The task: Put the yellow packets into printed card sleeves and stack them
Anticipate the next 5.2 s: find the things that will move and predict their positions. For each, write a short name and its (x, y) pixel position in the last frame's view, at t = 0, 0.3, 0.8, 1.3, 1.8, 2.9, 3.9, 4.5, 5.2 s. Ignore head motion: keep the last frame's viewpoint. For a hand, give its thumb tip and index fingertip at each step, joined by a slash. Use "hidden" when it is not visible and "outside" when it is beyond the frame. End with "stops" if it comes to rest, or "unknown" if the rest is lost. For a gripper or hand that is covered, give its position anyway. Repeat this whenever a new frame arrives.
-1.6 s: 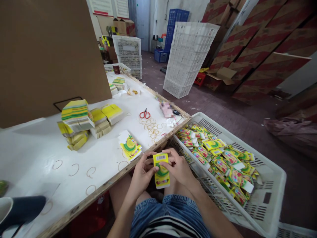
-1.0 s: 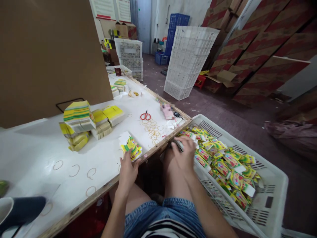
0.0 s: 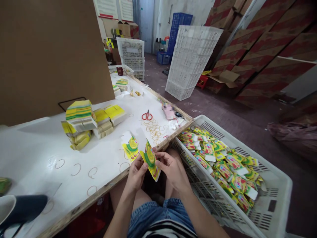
yellow printed card sleeve: (150, 159) (154, 161) (162, 168) (165, 173) (164, 171) hidden hidden hidden hidden
yellow printed card sleeve: (130, 147) (130, 147) (130, 147) (130, 147) (130, 147) (131, 145) (146, 159) (157, 160) (167, 173)
left hand: (148, 163)/(151, 152) (151, 158)/(151, 153) (161, 171)/(157, 155) (163, 173)/(159, 156) (163, 170)/(161, 157) (132, 157)/(129, 151) (142, 161)/(148, 156) (155, 161)/(145, 145) (163, 173)/(158, 152)
right hand: (154, 161)/(154, 156) (157, 161)/(158, 163) (165, 163)/(162, 154) (171, 159)/(166, 153) (166, 164)/(165, 156) (135, 149)/(137, 145) (151, 159)/(152, 156) (160, 161)/(162, 150) (169, 157)/(166, 153)

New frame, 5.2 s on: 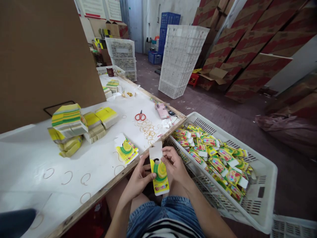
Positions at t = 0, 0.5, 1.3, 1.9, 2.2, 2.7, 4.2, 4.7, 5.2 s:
yellow printed card sleeve: (126, 149) (126, 149) (125, 149) (126, 145) (136, 159) (142, 163) (152, 174) (153, 164) (155, 171)
left hand: (157, 173)/(152, 153) (158, 171)/(156, 156) (136, 158)/(131, 149) (129, 157)/(126, 151) (131, 159)/(136, 151) (138, 163)/(142, 151) (151, 166)/(152, 157) (154, 164)/(146, 153) (155, 174)/(151, 161)
right hand: (162, 157)/(160, 153) (161, 163)/(159, 157) (173, 142)/(173, 139) (137, 148)/(137, 148) (144, 158)/(146, 155) (148, 162)/(147, 159) (157, 158)/(158, 152) (158, 160)/(158, 153) (160, 165)/(157, 157)

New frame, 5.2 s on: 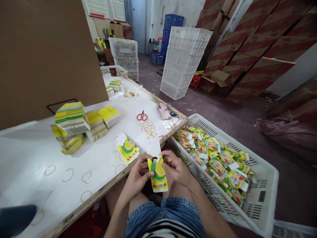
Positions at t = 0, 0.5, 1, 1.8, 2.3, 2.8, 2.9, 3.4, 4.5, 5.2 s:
yellow printed card sleeve: (158, 171) (160, 172) (160, 171) (175, 147) (229, 163) stops
yellow printed card sleeve: (128, 148) (128, 148) (128, 148) (127, 149) (129, 144) (145, 161) (147, 163) (153, 162) (163, 174) (162, 170)
left hand: (157, 174)/(153, 161) (158, 171)/(155, 155) (159, 170)/(157, 156) (138, 157)/(132, 146) (132, 156)/(126, 147) (142, 160)/(150, 152) (145, 161)/(151, 152) (150, 159)/(150, 155) (160, 178)/(157, 166) (159, 172)/(161, 156)
right hand: (162, 165)/(159, 157) (170, 155)/(168, 150) (162, 164)/(161, 156) (171, 145)/(170, 141) (141, 145)/(139, 144) (150, 162)/(150, 160) (150, 164)/(150, 160) (155, 163)/(158, 166) (164, 164)/(161, 163) (166, 164)/(163, 156)

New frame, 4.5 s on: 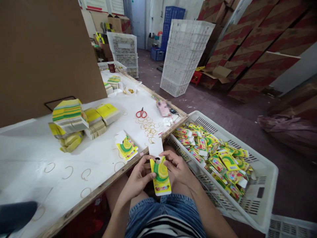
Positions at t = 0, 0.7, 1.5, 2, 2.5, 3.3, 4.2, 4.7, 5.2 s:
left hand: (158, 175)/(156, 163) (158, 170)/(159, 154) (161, 170)/(156, 154) (159, 167)/(154, 153) (161, 167)/(158, 154) (164, 168)/(158, 151) (157, 164)/(157, 156) (161, 170)/(158, 155) (157, 162)/(158, 157)
right hand: (163, 162)/(159, 160) (165, 162)/(162, 154) (163, 159)/(160, 153) (159, 162)/(157, 151) (162, 155)/(161, 152) (164, 158)/(162, 154) (165, 156)/(163, 154) (167, 158)/(165, 156) (165, 158)/(164, 157)

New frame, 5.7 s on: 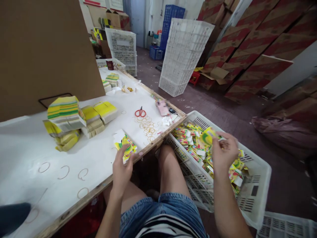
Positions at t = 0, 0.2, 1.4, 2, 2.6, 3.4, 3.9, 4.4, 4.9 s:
yellow printed card sleeve: (209, 136) (221, 139) hidden hidden hidden hidden hidden hidden hidden
yellow printed card sleeve: (125, 145) (125, 144) (143, 155) (152, 164) (160, 160) (165, 168) (166, 170) hidden hidden
yellow printed card sleeve: hidden hidden (132, 144) (132, 144) (132, 144) (132, 144) (132, 144) (125, 144) (122, 142)
left hand: (134, 154)/(131, 146) (131, 155)/(128, 149) (139, 158)/(140, 156) (147, 155)/(149, 150) (157, 163)/(148, 146) (162, 168)/(159, 156) (164, 169)/(159, 155) (134, 152)/(132, 145) (125, 152)/(122, 145)
right hand: (208, 137)/(209, 134) (186, 138)/(184, 136) (146, 156)/(147, 151) (152, 164)/(154, 158) (163, 161)/(163, 147) (172, 158)/(165, 155) (165, 160)/(163, 154) (181, 141)/(180, 137) (131, 143)/(131, 142)

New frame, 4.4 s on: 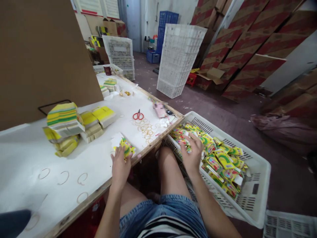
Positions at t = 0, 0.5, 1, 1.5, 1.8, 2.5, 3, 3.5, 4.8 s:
yellow printed card sleeve: (123, 147) (121, 145) (140, 157) (147, 158) (148, 156) (157, 172) (156, 168) (157, 171) hidden
left hand: (133, 154)/(131, 147) (124, 155)/(121, 148) (137, 162)/(142, 152) (143, 157)/(142, 161) (147, 158)/(138, 148) (154, 172)/(147, 153) (155, 166)/(149, 156) (156, 169)/(148, 157) (120, 156)/(117, 151)
right hand: (179, 143)/(177, 138) (130, 146)/(130, 145) (143, 159)/(144, 155) (149, 157)/(149, 159) (151, 158)/(152, 151) (158, 158)/(157, 160) (158, 157)/(157, 154) (156, 160)/(156, 154) (133, 149)/(133, 147)

